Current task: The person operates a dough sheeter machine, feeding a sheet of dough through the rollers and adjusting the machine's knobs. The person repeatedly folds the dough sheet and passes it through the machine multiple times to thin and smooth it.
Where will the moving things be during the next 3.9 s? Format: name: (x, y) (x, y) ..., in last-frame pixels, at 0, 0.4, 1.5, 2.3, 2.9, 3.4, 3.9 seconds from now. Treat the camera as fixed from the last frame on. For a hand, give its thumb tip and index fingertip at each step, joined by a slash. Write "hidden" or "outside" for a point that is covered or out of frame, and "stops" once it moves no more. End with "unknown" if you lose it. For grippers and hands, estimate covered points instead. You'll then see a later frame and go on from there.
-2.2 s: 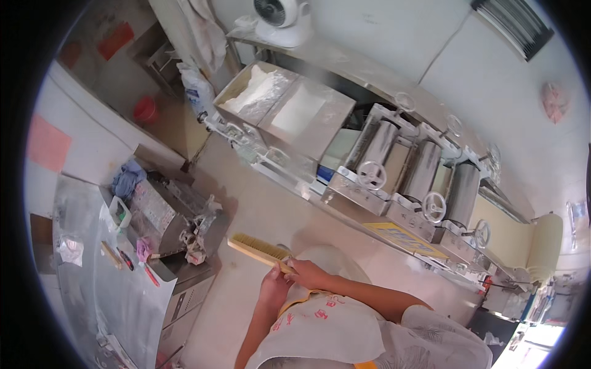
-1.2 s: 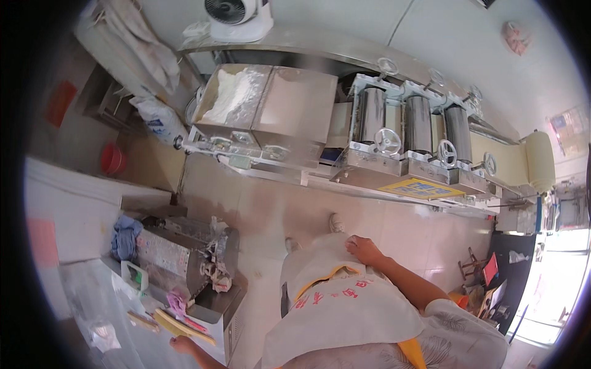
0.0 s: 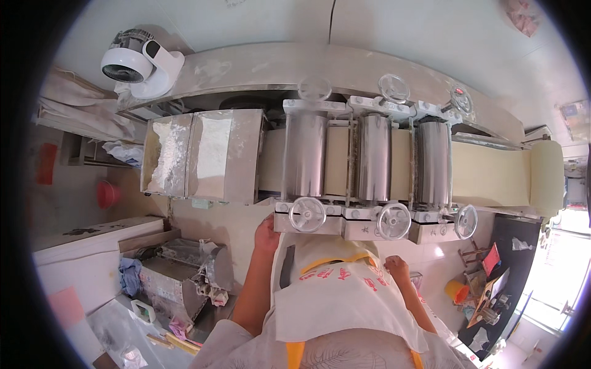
left hand: (272, 218)/(278, 212) (271, 224)/(279, 219) (292, 274)/(292, 275) (290, 270)/(288, 270) (291, 268)/(290, 270) (292, 270)/(290, 272) (264, 239)/(275, 233)
right hand: (388, 263)/(386, 262) (438, 267)/(438, 267) (471, 95)/(470, 95) (461, 87)/(462, 85) (380, 100)/(392, 72) (375, 100)/(380, 75) (376, 107)/(397, 83)

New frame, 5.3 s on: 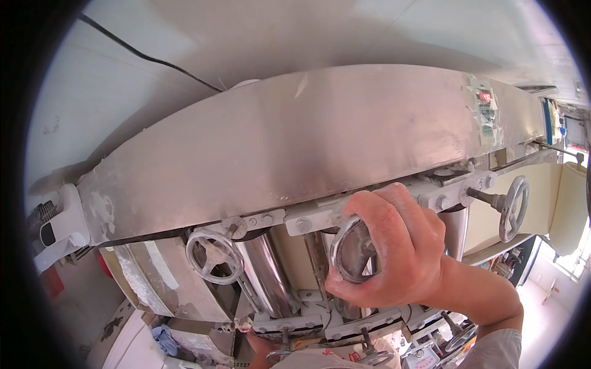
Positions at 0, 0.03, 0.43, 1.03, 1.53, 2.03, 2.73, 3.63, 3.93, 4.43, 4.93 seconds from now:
metal handwheel: (513, 208) (513, 208) (513, 208) (513, 208) (513, 208) (513, 208) (513, 208) (503, 176) (511, 205) stops
left hand: (250, 323)/(262, 314) (252, 323)/(262, 314) (251, 323)/(263, 312) (254, 319)/(262, 310) (258, 313)/(271, 303) (256, 309)/(262, 299) (252, 318)/(260, 307) (244, 315)/(247, 302) (246, 317)/(248, 306) (251, 317)/(258, 308) (254, 317)/(259, 307)
right hand: (348, 255)/(355, 203) (349, 255)/(355, 203) (343, 260)/(353, 202) (445, 300)/(477, 258) (489, 310)/(495, 301) (488, 318)/(494, 308) (506, 274)/(511, 258) (477, 185)/(492, 149) (421, 290)/(423, 278) (388, 246)/(397, 231) (312, 281)/(309, 258)

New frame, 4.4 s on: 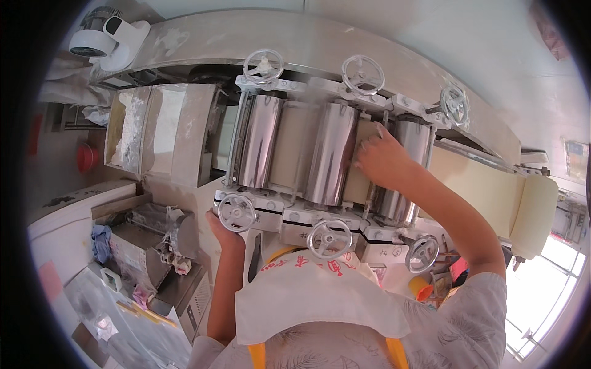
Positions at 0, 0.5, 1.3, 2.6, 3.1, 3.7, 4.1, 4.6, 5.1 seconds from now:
left hand: (209, 210)/(220, 206) (211, 211)/(221, 205) (212, 213)/(222, 208) (209, 204)/(222, 199) (206, 203)/(221, 196) (242, 251)/(250, 250) (268, 249)/(270, 247) (267, 253)/(268, 252) (271, 251)/(273, 249)
right hand: (362, 167)/(372, 161) (297, 152)/(302, 137) (338, 165)/(337, 152) (466, 207)/(462, 196) (474, 132)/(474, 128) (453, 95)/(452, 94) (457, 98)/(457, 94) (456, 96)/(457, 88) (473, 181)/(466, 175)

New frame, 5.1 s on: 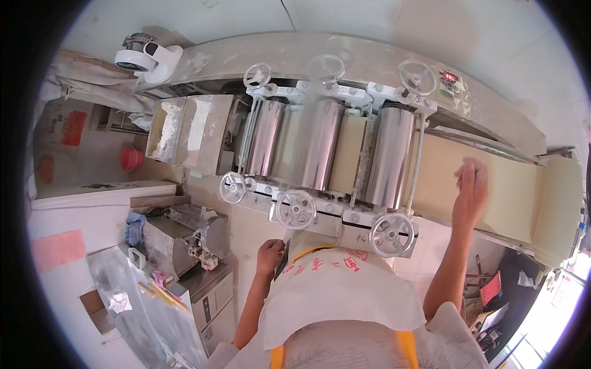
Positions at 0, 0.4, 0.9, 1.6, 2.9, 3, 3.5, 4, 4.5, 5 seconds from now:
left hand: (279, 243)/(282, 243) (275, 233)/(278, 233) (264, 235)/(267, 235) (275, 253)/(278, 253) (281, 237)/(282, 238) (283, 238)/(283, 238) (215, 205)/(214, 209) (201, 161)/(201, 157) (225, 228)/(225, 226) (262, 242)/(265, 241)
right hand: (470, 165)/(463, 161) (437, 203)/(432, 200) (465, 94)/(468, 102) (456, 84)/(459, 85) (474, 161)/(476, 155) (462, 180)/(464, 173) (459, 206)/(460, 198) (424, 277)/(428, 271) (415, 232)/(424, 230) (421, 214)/(419, 216)

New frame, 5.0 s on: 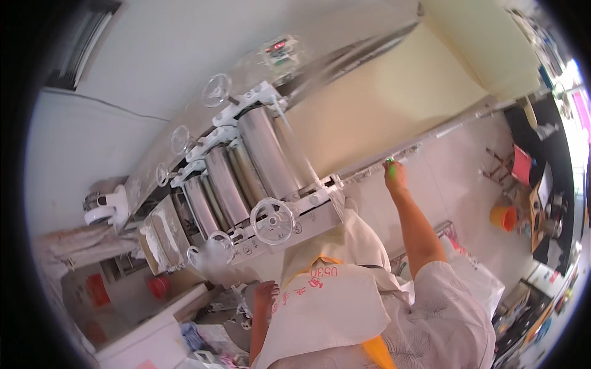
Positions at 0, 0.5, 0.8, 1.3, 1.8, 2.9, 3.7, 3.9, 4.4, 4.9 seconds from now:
left hand: (272, 285)/(274, 282) (285, 289)/(288, 288) (275, 293)/(279, 291) (180, 257)/(183, 249) (200, 222)/(207, 218) (187, 214)/(193, 208) (351, 238)/(356, 243) (380, 213)/(385, 222) (444, 163)/(440, 173) (476, 132)/(474, 137)
right hand: (384, 164)/(385, 166) (393, 179)/(396, 178) (399, 204)/(397, 200) (374, 184)/(371, 177) (399, 176)/(395, 175) (356, 186)/(358, 181) (462, 212)/(461, 208) (476, 207)/(474, 203) (513, 148)/(511, 147) (506, 101)/(506, 103)

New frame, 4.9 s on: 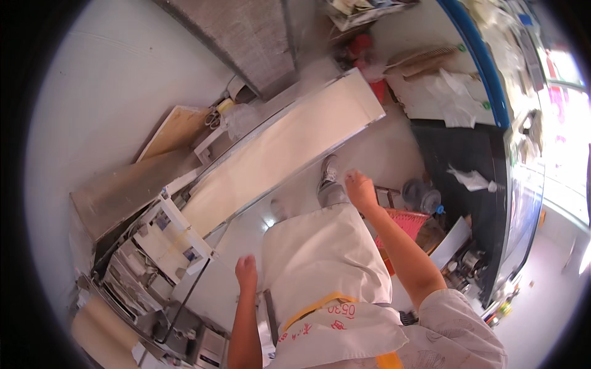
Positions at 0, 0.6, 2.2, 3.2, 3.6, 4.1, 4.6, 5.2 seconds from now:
long dough sheet: (282, 148) (293, 141) (280, 156) (286, 156) stops
left hand: (252, 256)/(251, 259) (276, 130)/(274, 122) (275, 142)/(273, 132) (277, 154)/(277, 147) (278, 154)/(277, 148) (277, 154)/(276, 149) (280, 156)/(277, 152) (281, 152)/(280, 147)
right hand: (347, 179)/(348, 179) (369, 167)/(366, 164) (304, 126)/(295, 124) (293, 142)/(288, 139) (293, 143)/(289, 141) stops

